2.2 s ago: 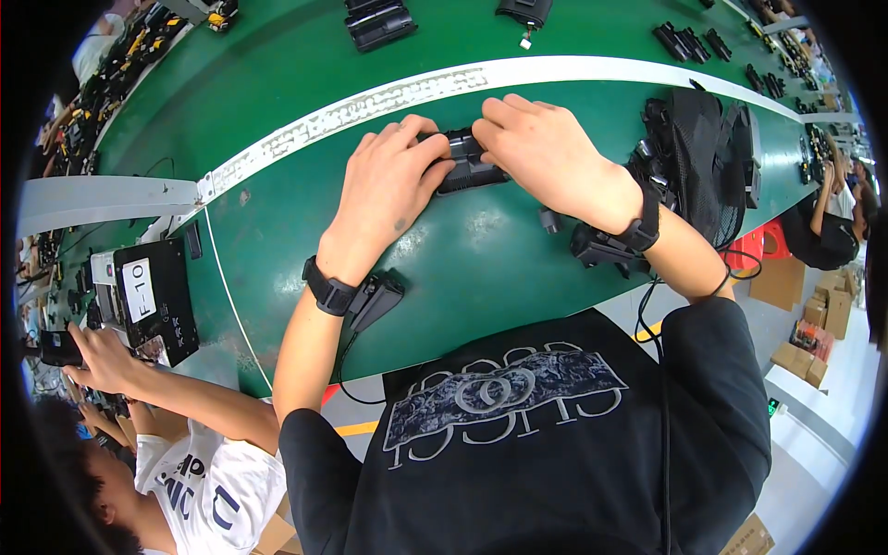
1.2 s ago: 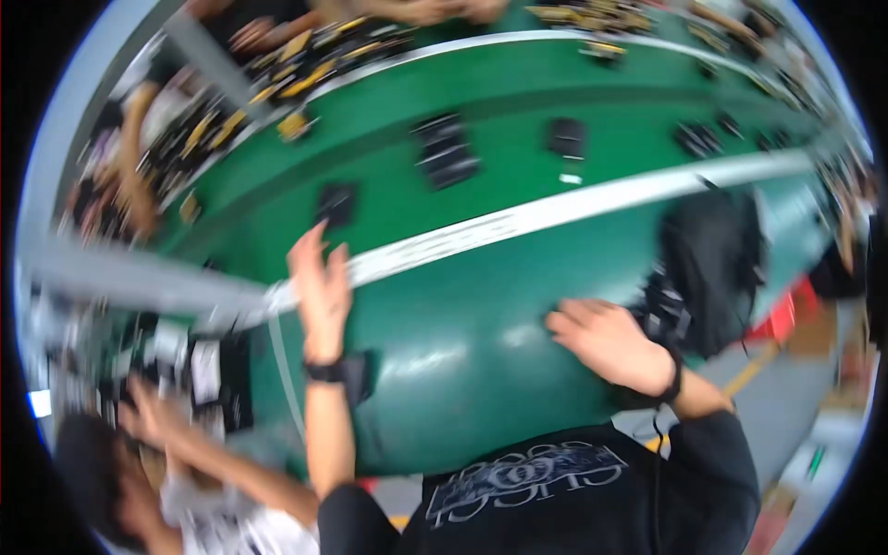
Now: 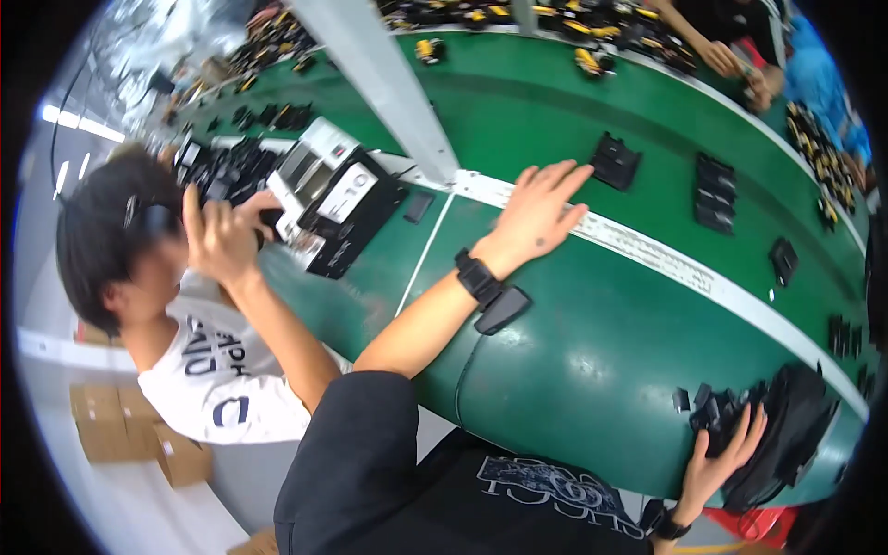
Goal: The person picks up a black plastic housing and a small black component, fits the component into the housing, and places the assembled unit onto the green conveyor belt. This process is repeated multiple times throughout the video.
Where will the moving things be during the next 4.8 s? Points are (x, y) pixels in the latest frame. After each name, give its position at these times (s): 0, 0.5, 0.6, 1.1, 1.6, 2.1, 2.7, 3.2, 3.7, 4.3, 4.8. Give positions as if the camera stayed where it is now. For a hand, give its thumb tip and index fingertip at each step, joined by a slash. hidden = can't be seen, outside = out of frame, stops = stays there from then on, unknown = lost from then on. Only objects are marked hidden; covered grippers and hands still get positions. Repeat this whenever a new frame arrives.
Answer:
left hand: (577, 210)/(580, 165) (590, 203)/(595, 164) (584, 203)/(589, 172) (594, 191)/(582, 184) (607, 185)/(596, 183) (597, 241)/(593, 220) (584, 266)/(579, 233) (550, 269)/(549, 240) (545, 203)/(546, 198) (542, 183)/(544, 181) (641, 337)/(646, 332)
right hand: (704, 434)/(746, 406) (730, 406)/(764, 387) (713, 400)/(752, 378) (723, 379)/(759, 363) (722, 384)/(755, 371) (721, 383)/(748, 368) (724, 384)/(751, 363) (758, 368)/(776, 334) (745, 377)/(748, 358) (619, 247)/(618, 221) (612, 217)/(613, 201)

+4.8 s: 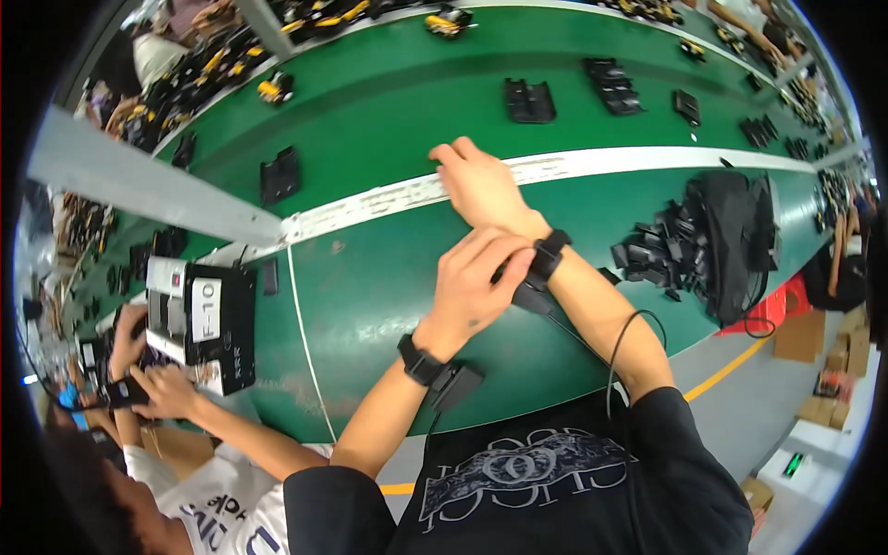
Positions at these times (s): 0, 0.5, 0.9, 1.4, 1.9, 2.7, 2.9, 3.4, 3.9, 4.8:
black plastic housing: (280, 175) (280, 175) (304, 162) (335, 147) (336, 145) (473, 202) (487, 213) (497, 219) (496, 218) (576, 132)
small black component: hidden hidden hidden hidden (627, 216) (596, 232) (548, 237) (491, 207) (491, 204) hidden
left hand: (536, 258)/(537, 251) (602, 270)/(605, 255) (359, 128)/(344, 112) (341, 137)/(332, 135) (349, 156)/(342, 142) (474, 207)/(463, 199) (468, 222)/(459, 212) (478, 228)/(468, 221) (482, 228)/(470, 221) (267, 168)/(256, 160)
right hand: (448, 169)/(442, 154) (451, 149)/(451, 133) (641, 231)/(635, 199) (657, 239)/(656, 221) (649, 223)/(651, 214) (597, 249)/(609, 232) (556, 252)/(555, 237) (511, 216)/(512, 208) (515, 218)/(516, 208) (595, 250)/(589, 227)

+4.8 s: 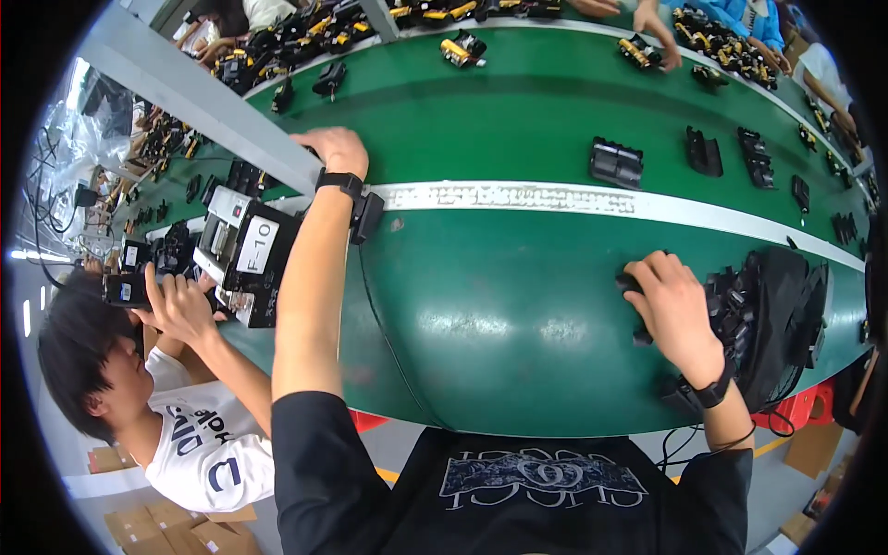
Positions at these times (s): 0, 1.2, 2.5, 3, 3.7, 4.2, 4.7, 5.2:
black plastic housing: hidden (418, 178) (500, 252) (554, 170) (591, 138) stops
black and yellow battery unit: hidden hidden hidden (318, 150) (325, 150) (373, 151) (460, 160) (421, 88)
small black component: (627, 283) (576, 307) (521, 230) hidden hidden hidden hidden hidden
small black component: hidden hidden hidden hidden hidden (674, 306) (645, 327) (581, 337)
left hand: (340, 141)/(332, 131) (408, 207)/(406, 195) (522, 272)/(513, 228) (513, 227)/(498, 176) (360, 130)/(359, 132) (498, 159)/(501, 138) (482, 179)/(491, 158) (441, 112)/(445, 91)
right hand: (634, 296)/(633, 271) (583, 316)/(591, 307) (536, 243)/(532, 231) (579, 177)/(579, 163) (642, 321)/(641, 298) (671, 324)/(677, 296) (642, 324)/(643, 306) (584, 340)/(580, 331)

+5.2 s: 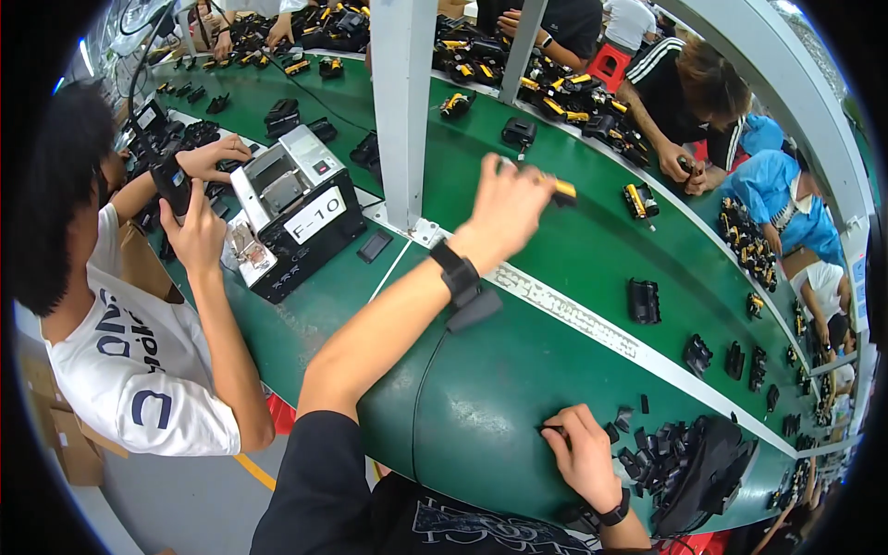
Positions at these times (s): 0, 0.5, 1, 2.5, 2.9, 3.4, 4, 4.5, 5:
black plastic housing: hidden hidden hidden hidden hidden hidden hidden (380, 157) (536, 210)
black and yellow battery unit: (559, 191) (511, 136) (482, 106) (549, 121) stops
black and yellow battery unit: hidden hidden hidden hidden (459, 99) (467, 108) (388, 108) (458, 108) (458, 108)
small black component: (548, 429) (519, 434) (513, 426) (515, 412) (513, 407) (515, 403) (513, 408) (516, 402) (528, 397)
left hand: (525, 198)/(538, 184) (461, 106)/(461, 107) (443, 125)/(434, 103) (445, 116)/(441, 109) (442, 108)/(442, 103) (450, 118)/(444, 114) (425, 107)/(395, 103) (419, 160)/(418, 143) (505, 230)/(534, 220)
right hand: (549, 432)/(550, 424) (522, 438)/(524, 431) (512, 432)/(516, 423) (521, 414)/(520, 404) (518, 412)/(518, 401) (518, 409)/(519, 398) (518, 414)/(518, 402) (521, 406)/(521, 397) (533, 405)/(535, 394)

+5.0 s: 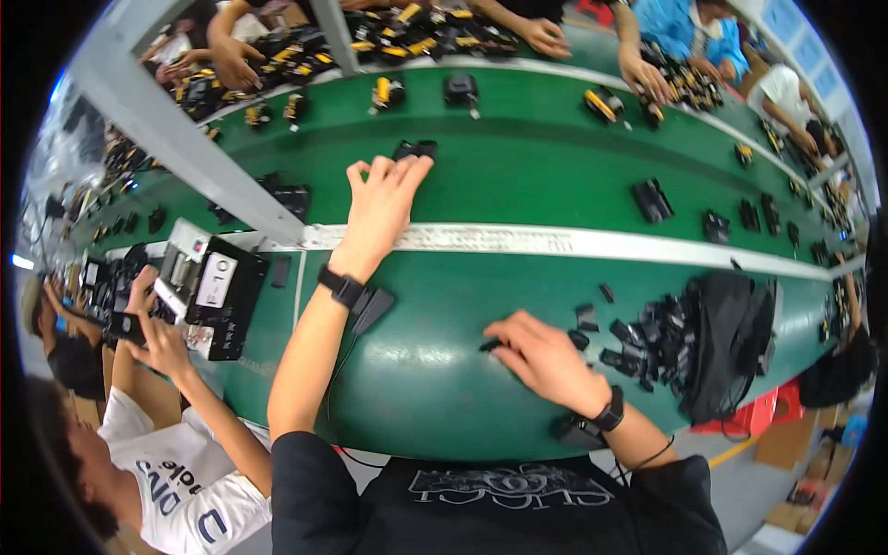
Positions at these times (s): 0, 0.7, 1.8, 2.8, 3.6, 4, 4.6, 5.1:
black plastic housing: (415, 153) (486, 307) (524, 344) (513, 328) (493, 330) (509, 327) (477, 191) (477, 191)
small black component: (490, 345) (554, 346) (539, 348) (533, 336) (523, 331) (530, 324) hidden hidden
left hand: (397, 188)/(417, 164) (469, 327)/(472, 282) (522, 378)/(518, 341) (521, 361)/(510, 322) (512, 360)/(500, 323) (517, 353)/(508, 317) (399, 163)/(381, 138) (334, 144)/(324, 141)
right hand: (500, 352)/(495, 339) (557, 352)/(566, 340) (554, 359)/(550, 349) (546, 337)/(543, 328) (534, 333)/(533, 323) (542, 325)/(544, 317) (596, 298)/(602, 281) (587, 316)/(590, 302)

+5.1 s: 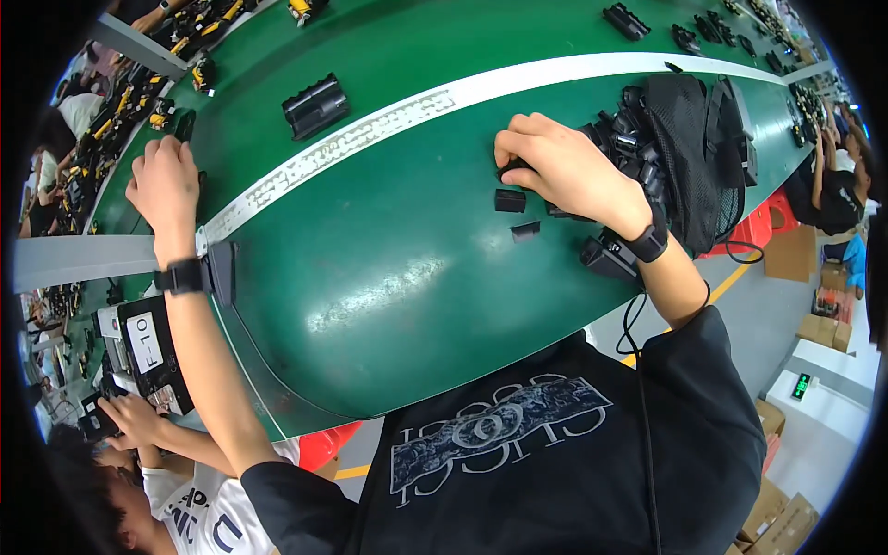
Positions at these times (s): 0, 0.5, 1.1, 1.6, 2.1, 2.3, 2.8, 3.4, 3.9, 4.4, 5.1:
black plastic housing: (196, 182) (407, 205) (409, 255) (407, 257) (408, 256) (399, 257) (313, 93) (343, 79) stops
black plastic housing: hidden (227, 170) (227, 170) (227, 170) (227, 170) (227, 170) (227, 170) (260, 152) (357, 194) (410, 213) (404, 206)
small black component: (511, 169) (481, 186) (474, 175) (408, 247) hidden hidden hidden hidden hidden hidden hidden
small black component: hidden hidden hidden hidden hidden hidden (529, 168) (510, 177) (471, 173) (411, 200) hidden
left hand: (188, 146)/(180, 149) (394, 248)/(386, 234) (403, 263)/(405, 237) (403, 261)/(397, 250) (405, 259)/(398, 248) (400, 254)/(396, 239) (299, 101)/(285, 89) (266, 179)/(254, 165) (343, 201)/(347, 178) (400, 206)/(402, 181) (387, 193)/(378, 166)
right hand: (509, 174)/(505, 158) (482, 189)/(463, 172) (480, 179)/(481, 165) (436, 254)/(426, 244) (435, 248)/(430, 238) (431, 241)/(429, 231) (530, 169)/(531, 150) (522, 177)/(513, 169) (483, 178)/(476, 163) (429, 199)/(424, 190) (421, 185)/(415, 175)

